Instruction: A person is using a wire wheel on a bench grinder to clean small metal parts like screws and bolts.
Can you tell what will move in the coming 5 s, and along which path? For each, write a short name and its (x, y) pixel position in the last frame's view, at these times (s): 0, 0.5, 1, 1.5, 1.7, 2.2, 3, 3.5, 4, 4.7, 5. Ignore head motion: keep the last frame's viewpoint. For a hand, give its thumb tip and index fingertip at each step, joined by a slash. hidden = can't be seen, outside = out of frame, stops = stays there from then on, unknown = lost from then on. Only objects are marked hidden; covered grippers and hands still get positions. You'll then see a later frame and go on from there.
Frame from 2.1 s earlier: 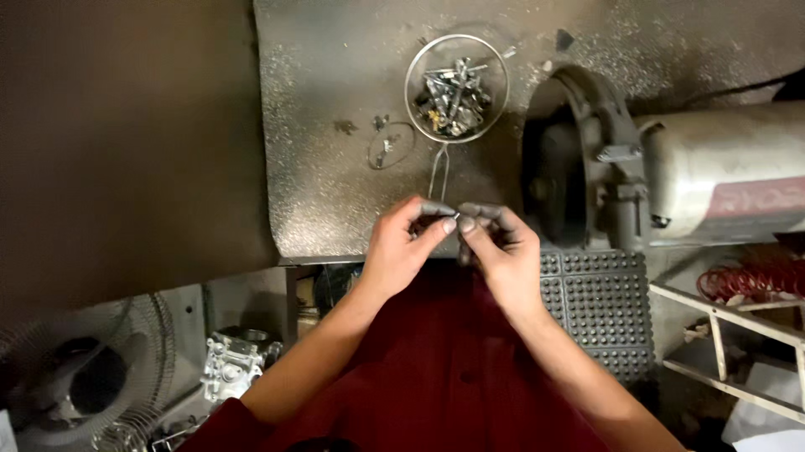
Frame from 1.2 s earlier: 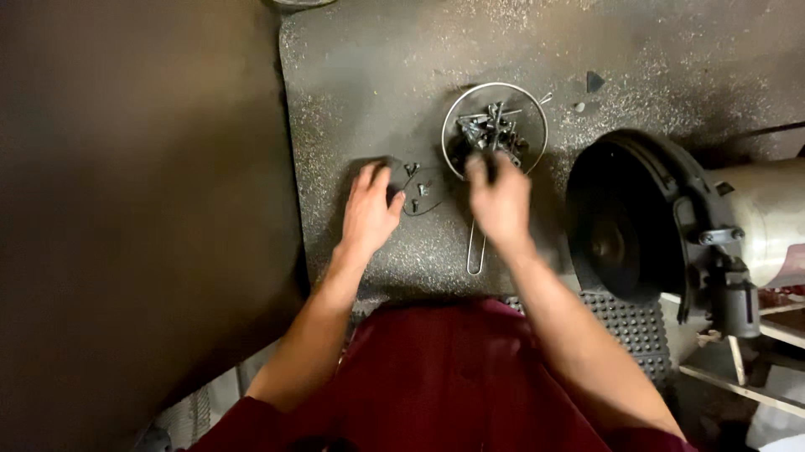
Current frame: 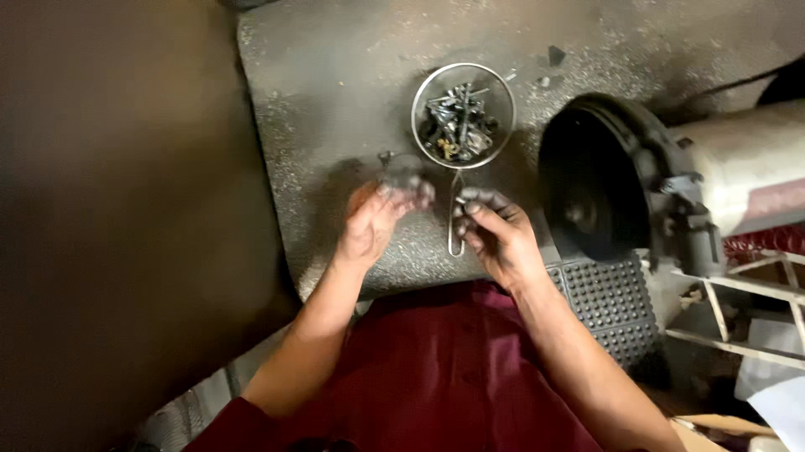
small silver screw: (460, 201) (534, 274) (576, 281) (589, 265) (589, 264) (590, 262) (596, 270) (598, 272) (602, 268) stops
left hand: (388, 191)/(405, 177) (536, 280)/(533, 263) (572, 284)/(569, 276) (584, 267)/(577, 266) (586, 266)/(577, 264) (585, 261)/(575, 259) (594, 264)/(579, 258) (593, 269)/(585, 264) (595, 275)/(590, 263) (596, 269)/(593, 271) (590, 266)/(587, 271)
right hand: (470, 207)/(464, 197) (541, 280)/(537, 277) (587, 290)/(578, 286) (600, 274)/(595, 277) (602, 273)/(598, 276) (603, 273)/(599, 276) (606, 277)/(599, 283) (605, 275)/(598, 283) (614, 274)/(604, 281) (609, 270)/(604, 274) (606, 272)/(602, 275)

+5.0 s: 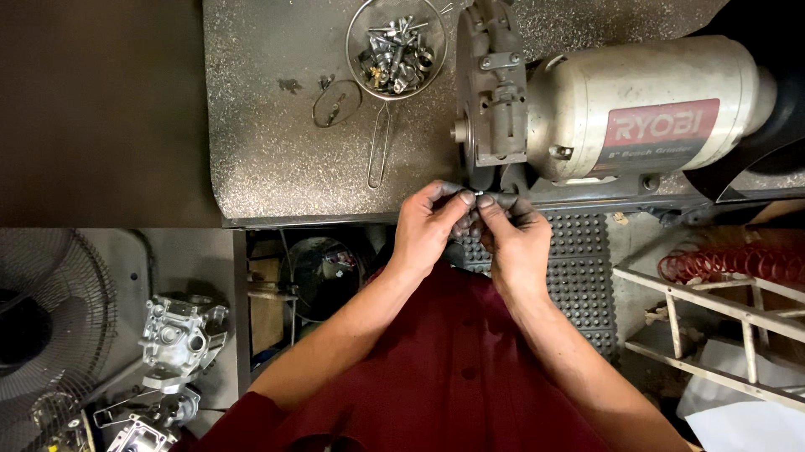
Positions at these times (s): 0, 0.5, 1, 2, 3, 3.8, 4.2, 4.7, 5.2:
small silver screw: (478, 193) (478, 193) (477, 192) (452, 182) (480, 194) (470, 191) stops
left hand: (470, 193)/(468, 200) (471, 195)/(470, 201) (468, 194)/(470, 202) (448, 188)/(447, 190) (472, 200)/(467, 196) (467, 192)/(463, 194) (473, 194)/(474, 200) (465, 190)/(469, 203) (466, 190)/(472, 205)
right hand: (478, 197)/(478, 202) (473, 194)/(473, 199) (472, 191)/(471, 199) (464, 218)/(464, 225) (481, 202)/(479, 201) (483, 211)/(481, 216) (484, 205)/(481, 205) (491, 206)/(485, 208) (501, 207)/(494, 213)

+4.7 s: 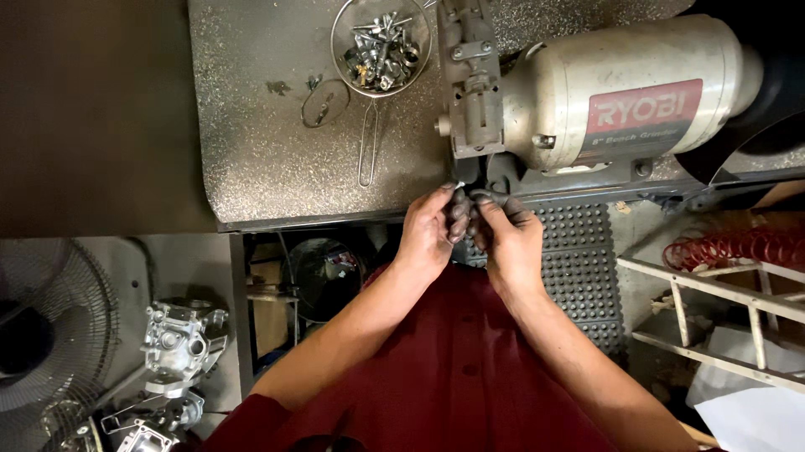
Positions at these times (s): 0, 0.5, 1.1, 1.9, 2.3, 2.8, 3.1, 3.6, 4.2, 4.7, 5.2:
left hand: (453, 184)/(457, 197) (454, 184)/(461, 198) (467, 192)/(467, 199) (469, 201)/(464, 192) (467, 200)/(460, 191) (465, 191)/(462, 194) (468, 189)/(462, 192) (460, 195)/(458, 196) stops
right hand: (479, 198)/(473, 201) (488, 199)/(482, 205) (491, 201)/(486, 199) (480, 196)/(483, 193) (477, 194)/(476, 196) (473, 186)/(471, 193) (472, 187)/(471, 193) (474, 194)/(477, 194) (465, 188)/(461, 191) (466, 189)/(463, 193) (467, 195)/(472, 196)

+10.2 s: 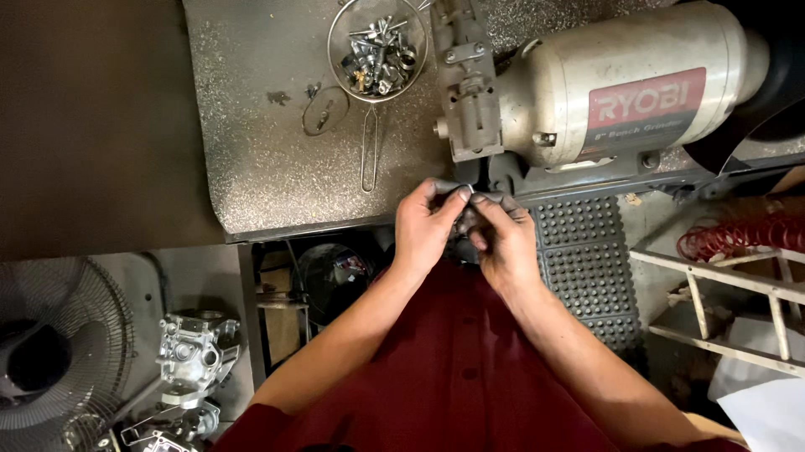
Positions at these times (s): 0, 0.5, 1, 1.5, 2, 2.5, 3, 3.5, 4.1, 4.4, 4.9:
small silver screw: (470, 190) (455, 194) (375, 147) hidden hidden hidden hidden hidden hidden hidden hidden
small dark screw: (312, 90) (312, 90) (312, 90) (312, 90) (306, 98) (295, 125) (358, 155) (424, 204) (461, 196) (462, 191) (467, 191)
left hand: (464, 191)/(461, 194) (452, 197)/(447, 190) (368, 149)/(365, 139) (296, 96)/(289, 94) (306, 105)/(299, 95) (300, 132)/(292, 118) (349, 158)/(355, 152) (418, 203)/(418, 189) (456, 200)/(453, 195) (457, 191)/(455, 193) (460, 190)/(456, 198)
right hand: (474, 196)/(477, 203) (459, 200)/(464, 209) (382, 149)/(380, 158) (363, 36)/(376, 35) (311, 128)/(322, 120) (314, 129)/(319, 121) (356, 162)/(373, 163) (431, 207)/(427, 204) (467, 200)/(468, 207) (469, 191)/(468, 196) (476, 194)/(471, 201)

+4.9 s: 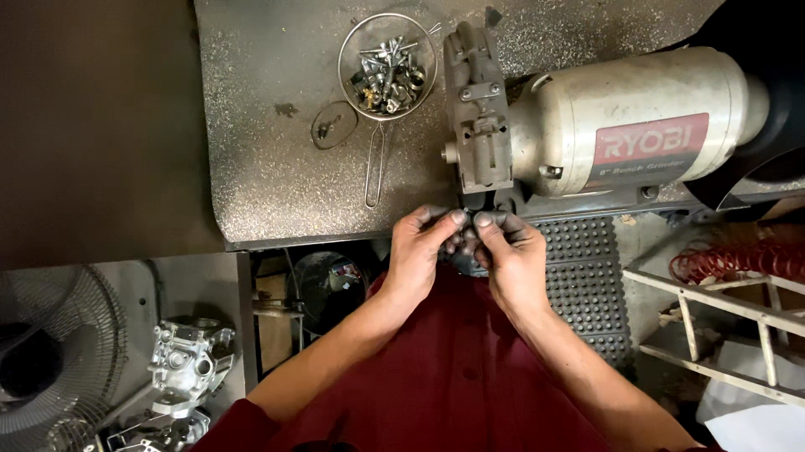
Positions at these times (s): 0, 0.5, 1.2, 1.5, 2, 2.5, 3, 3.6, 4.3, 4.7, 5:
right hand: (479, 219)/(474, 226) (483, 214)/(474, 225) (483, 215)/(472, 224) (483, 212)/(468, 224) (476, 227)/(475, 224) (477, 216)/(471, 223) (485, 213)/(476, 223) (484, 206)/(470, 223) (492, 223)/(479, 242) (475, 220)/(468, 227) (476, 220)/(470, 222)

